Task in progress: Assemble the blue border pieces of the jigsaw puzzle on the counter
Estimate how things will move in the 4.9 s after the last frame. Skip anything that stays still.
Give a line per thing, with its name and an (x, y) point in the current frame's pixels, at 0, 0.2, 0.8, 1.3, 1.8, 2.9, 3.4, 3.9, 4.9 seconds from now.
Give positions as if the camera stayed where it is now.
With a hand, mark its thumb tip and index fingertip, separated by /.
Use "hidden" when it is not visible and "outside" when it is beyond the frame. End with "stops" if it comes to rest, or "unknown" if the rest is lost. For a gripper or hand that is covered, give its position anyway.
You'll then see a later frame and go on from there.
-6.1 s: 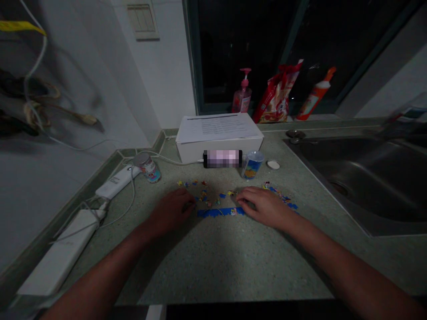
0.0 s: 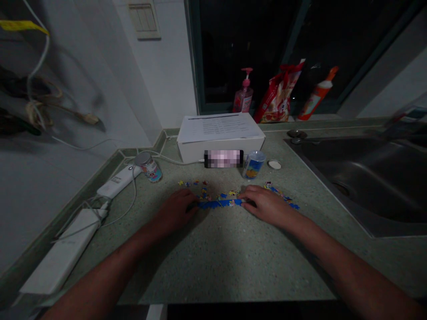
left hand: (195, 207)/(200, 206) (195, 206)/(200, 205) (194, 202)/(199, 201) (193, 200)/(198, 198) (195, 201)/(199, 199) (189, 198)/(192, 198) (182, 194)/(184, 196) (182, 197)/(183, 198) (184, 211)/(187, 212)
right hand: (244, 203)/(238, 202) (243, 202)/(236, 201) (242, 198)/(236, 197) (241, 195)/(234, 193) (241, 197)/(235, 196) (244, 198)/(237, 196) stops

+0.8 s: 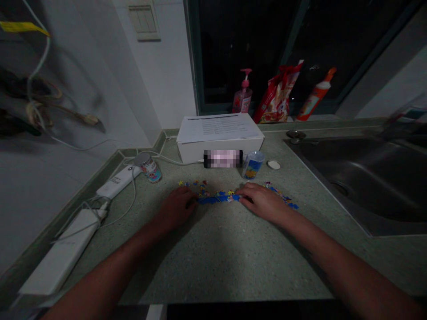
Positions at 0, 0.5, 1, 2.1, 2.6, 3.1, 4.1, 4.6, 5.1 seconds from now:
left hand: (194, 202)/(198, 201) (193, 200)/(197, 198) (194, 202)/(199, 200) (189, 198)/(192, 198) (182, 194)/(183, 196) (182, 197)/(183, 198) (183, 211)/(186, 212) (171, 195)/(175, 195) (179, 200)/(181, 200)

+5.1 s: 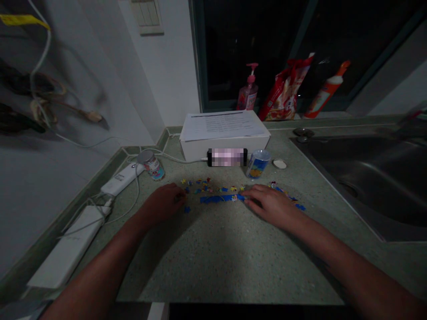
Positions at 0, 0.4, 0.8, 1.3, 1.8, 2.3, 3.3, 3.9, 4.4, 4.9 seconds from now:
left hand: (181, 198)/(184, 199) (181, 198)/(183, 201) (181, 197)/(182, 199) (180, 196)/(181, 199) (180, 196)/(182, 198) (179, 193)/(180, 196) (186, 194)/(189, 193) (187, 194)/(190, 191) (181, 192)/(184, 193) (171, 189)/(175, 189)
right hand: (246, 200)/(240, 198) (247, 198)/(241, 197) (252, 193)/(246, 195) (252, 195)/(246, 197) stops

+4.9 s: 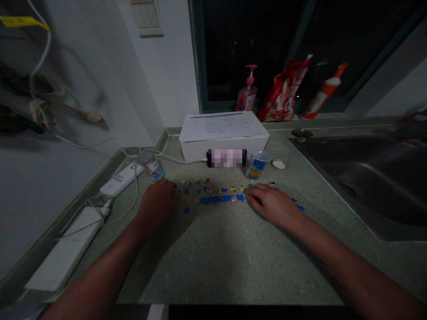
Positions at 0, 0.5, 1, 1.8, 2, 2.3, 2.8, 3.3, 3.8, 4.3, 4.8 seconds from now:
small blue puzzle edge piece: hidden hidden hidden (197, 192) (197, 194) (196, 198) (201, 204) stops
left hand: (171, 190)/(174, 189) (178, 190)/(180, 189) (181, 191)/(184, 191) (193, 194)/(196, 193) (192, 196)/(195, 195) (190, 198)/(194, 198) (191, 206)/(200, 208) (193, 210)/(200, 211) (196, 209)/(201, 210) stops

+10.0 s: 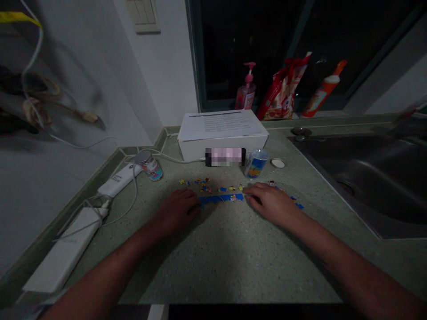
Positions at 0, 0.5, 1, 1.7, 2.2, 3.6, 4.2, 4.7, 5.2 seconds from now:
left hand: (197, 208)/(201, 210) (200, 212)/(205, 212) (195, 203)/(200, 203) (195, 202)/(200, 202) (195, 202)/(200, 203) (180, 189)/(182, 189) (178, 189)/(180, 191) (180, 190)/(182, 190) (182, 192)/(183, 191)

